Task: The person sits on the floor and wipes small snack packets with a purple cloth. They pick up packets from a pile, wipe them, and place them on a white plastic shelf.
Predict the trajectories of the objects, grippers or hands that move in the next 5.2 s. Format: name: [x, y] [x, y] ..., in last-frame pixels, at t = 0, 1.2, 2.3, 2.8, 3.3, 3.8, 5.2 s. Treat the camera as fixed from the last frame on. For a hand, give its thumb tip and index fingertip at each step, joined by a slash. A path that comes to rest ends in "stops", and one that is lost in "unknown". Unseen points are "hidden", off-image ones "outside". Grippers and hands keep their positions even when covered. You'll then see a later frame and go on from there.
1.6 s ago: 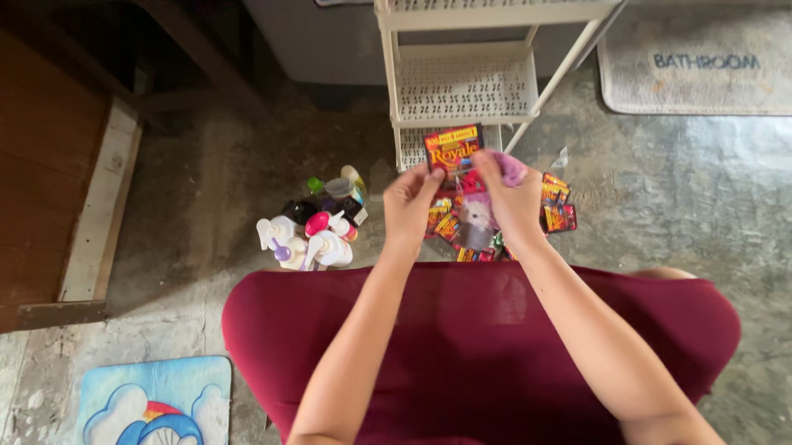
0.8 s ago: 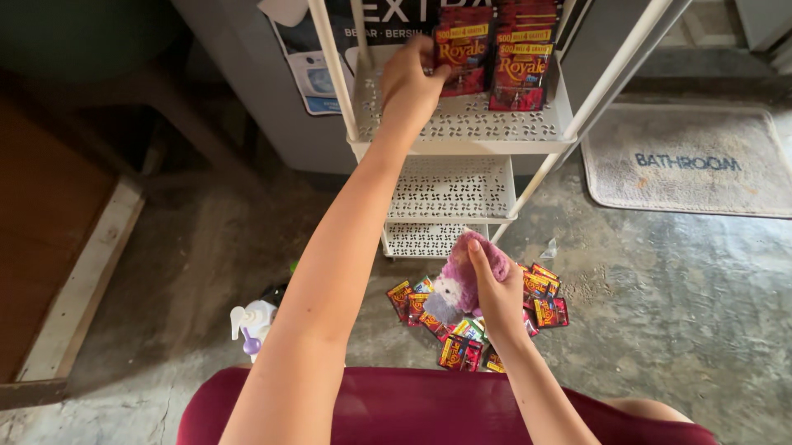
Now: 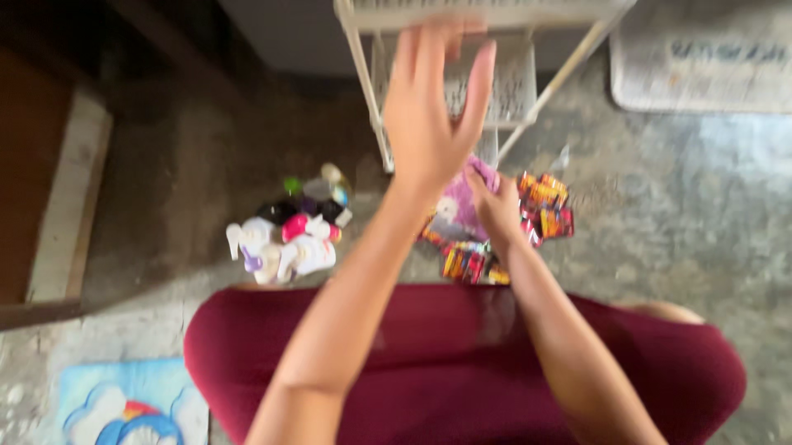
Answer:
purple patterned cloth: [465, 198] [494, 243] [431, 211] [406, 242] [408, 217] [412, 197] [403, 225]
red Royale sachet: hidden [455, 215] [430, 171] [399, 186] [403, 182] hidden hidden
left hand: [478, 66]/[464, 47] [429, 216]/[426, 220] [363, 162]/[443, 141] [343, 163]/[397, 133] [355, 176]/[402, 143] [400, 189]/[441, 168] [399, 205]/[438, 179]
right hand: [469, 172]/[461, 177] [462, 233]/[462, 227] [408, 255]/[404, 200] [434, 255]/[401, 247] [396, 272]/[389, 216] [403, 235]/[399, 183] [411, 257]/[395, 203]

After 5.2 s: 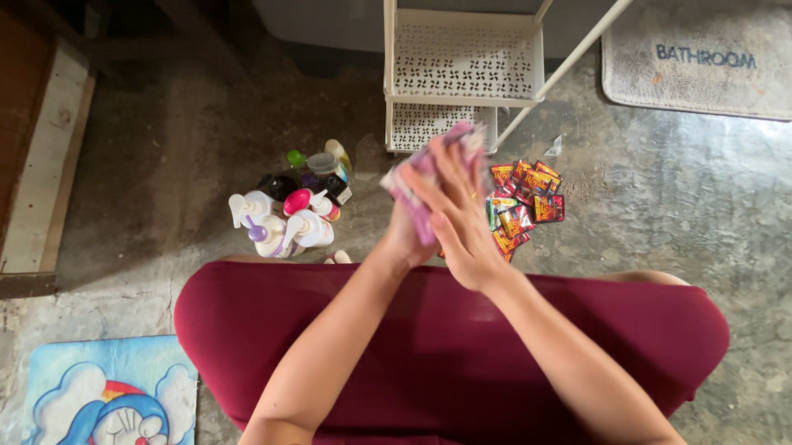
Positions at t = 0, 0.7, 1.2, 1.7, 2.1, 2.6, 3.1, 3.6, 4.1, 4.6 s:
purple patterned cloth: [431, 176] [431, 212] [472, 189] [504, 165] [477, 161] [474, 230] [494, 152] [486, 187] [412, 191] [405, 201]
red Royale sachet: hidden hidden hidden hidden [517, 215] [479, 175] [456, 194] [447, 158] [440, 157] [432, 157]
left hand: [419, 165]/[456, 144] [455, 170]/[451, 129] [471, 192]/[468, 126] [506, 214]/[518, 165] [510, 239]/[518, 162] [448, 197]/[450, 121] [436, 173]/[472, 151] [449, 151]/[437, 114] [358, 134]/[440, 120] [387, 135]/[457, 127]
right hand: [437, 206]/[424, 155] [455, 211]/[469, 156] [490, 185]/[479, 151] [522, 154]/[493, 137] [520, 185]/[485, 159] [497, 202]/[472, 181] [529, 152]/[486, 142] [469, 185]/[469, 168] [419, 211]/[414, 160] [415, 221]/[409, 170]

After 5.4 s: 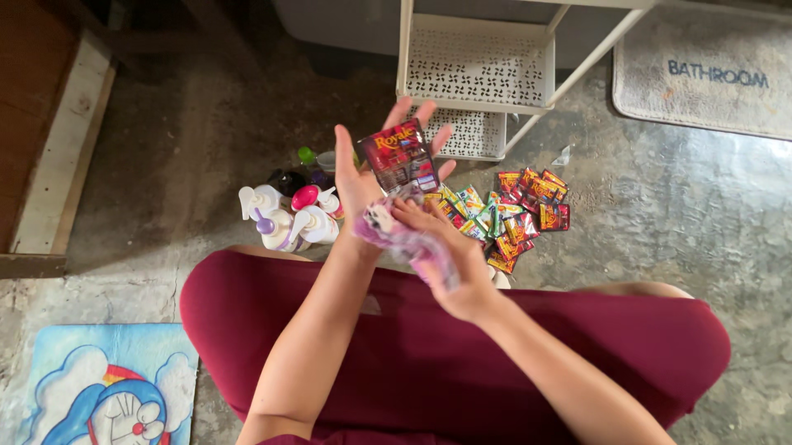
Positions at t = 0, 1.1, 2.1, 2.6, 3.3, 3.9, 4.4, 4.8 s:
purple patterned cloth: [406, 235] [426, 185] [445, 187] [501, 139] [471, 213] [497, 174] [474, 164] [468, 162]
red Royale sachet: [400, 159] hidden [415, 166] [463, 212] [428, 165] [450, 199] [441, 190] [425, 183]
left hand: [332, 122]/[410, 91] [401, 137]/[457, 123] [395, 139]/[445, 116] [449, 170]/[488, 184] [397, 145]/[449, 130] [451, 168]/[465, 164] [464, 174]/[467, 155] [433, 156]/[444, 156]
right hand: [413, 244]/[406, 210] [417, 211]/[427, 156] [438, 206]/[453, 151] [510, 136]/[523, 117] [523, 199]/[473, 177] [517, 176]/[499, 157] [497, 189]/[506, 144] [532, 165]/[542, 165]

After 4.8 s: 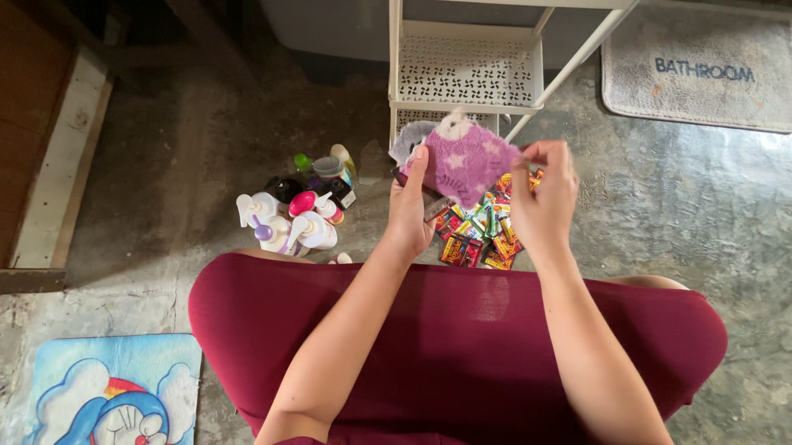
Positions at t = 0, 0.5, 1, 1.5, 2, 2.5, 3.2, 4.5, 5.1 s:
purple patterned cloth: [455, 158] [493, 148] [458, 165] [491, 165] [506, 188] [515, 160] [492, 162] [483, 160] [509, 200]
red Royale sachet: [415, 180] [449, 191] [438, 189] [428, 187] [472, 169] outside outside outside hidden
left hand: [421, 154]/[432, 154] [428, 157]/[466, 150] [425, 161]/[482, 158] [393, 166]/[436, 142] [458, 153]/[460, 145] outside outside outside [435, 172]/[429, 177]
right hand: [517, 158]/[527, 158] [510, 148]/[497, 137] [459, 181]/[456, 146] [519, 157]/[487, 144] [487, 173]/[489, 154] [508, 154]/[504, 151] [491, 163]/[486, 156] [485, 158]/[478, 157] [512, 190]/[504, 194]

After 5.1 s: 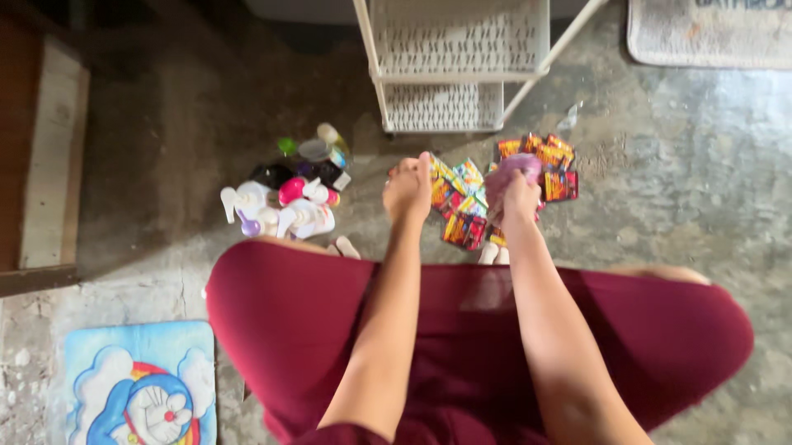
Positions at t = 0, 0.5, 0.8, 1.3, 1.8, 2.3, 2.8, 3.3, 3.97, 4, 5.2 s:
purple patterned cloth: [512, 180] [493, 188] [488, 189] [441, 141] [441, 156] [419, 170] [448, 153] [410, 177] [372, 210] [372, 211] [392, 181]
red Royale sachet: [443, 195] [443, 192] [441, 194] [436, 191] [425, 184] [422, 177] [420, 170] [389, 178] [370, 163] [366, 163] [395, 185]
left hand: [426, 159]/[421, 164] [448, 198]/[421, 199] [448, 197]/[425, 200] [451, 134]/[474, 126] [408, 152]/[448, 141] [403, 154]/[445, 147] [396, 143]/[416, 141] [375, 147]/[423, 138] [320, 133]/[393, 107] [314, 133]/[387, 104] [402, 162]/[449, 133]
right hand: [516, 170]/[507, 174] [491, 186]/[504, 188] [487, 188]/[499, 188] [436, 162]/[453, 117] [440, 184]/[444, 138] [419, 200]/[422, 154] [450, 164]/[443, 152] [405, 210]/[421, 161] [393, 231]/[395, 179] [396, 231]/[394, 183] [398, 214]/[406, 155]

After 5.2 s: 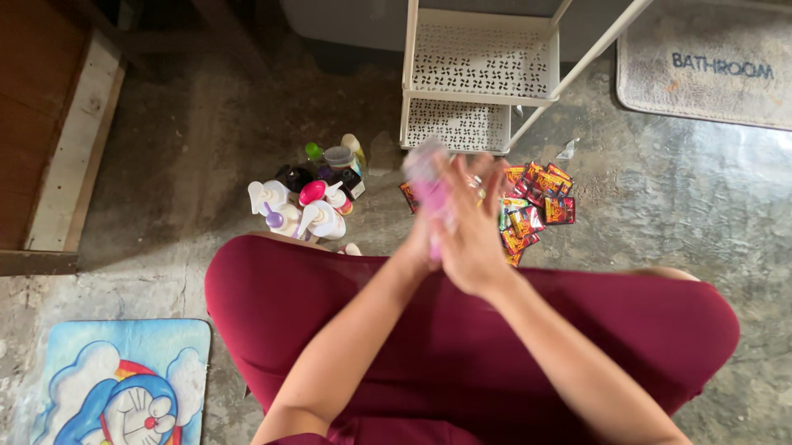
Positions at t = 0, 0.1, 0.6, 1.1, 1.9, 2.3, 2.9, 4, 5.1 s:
purple patterned cloth: [429, 188] [442, 176] [439, 174] [437, 172] [528, 156] [442, 177] [442, 183] [499, 169] [492, 169]
red Royale sachet: [425, 195] [427, 197] hidden hidden [452, 175] [423, 141] [420, 146] outside outside
left hand: [438, 172]/[478, 152] [413, 159]/[469, 153] [393, 164]/[446, 152] [440, 179]/[463, 175] [443, 157]/[455, 153] [409, 143]/[454, 134] [412, 154]/[419, 127] outside outside
right hand: [434, 219]/[443, 166] [442, 200]/[465, 147] [430, 216]/[451, 175] [444, 192]/[446, 147] [559, 151]/[532, 136] [452, 205]/[459, 163] [438, 206]/[440, 165] [527, 164]/[506, 186] [512, 164]/[492, 179]

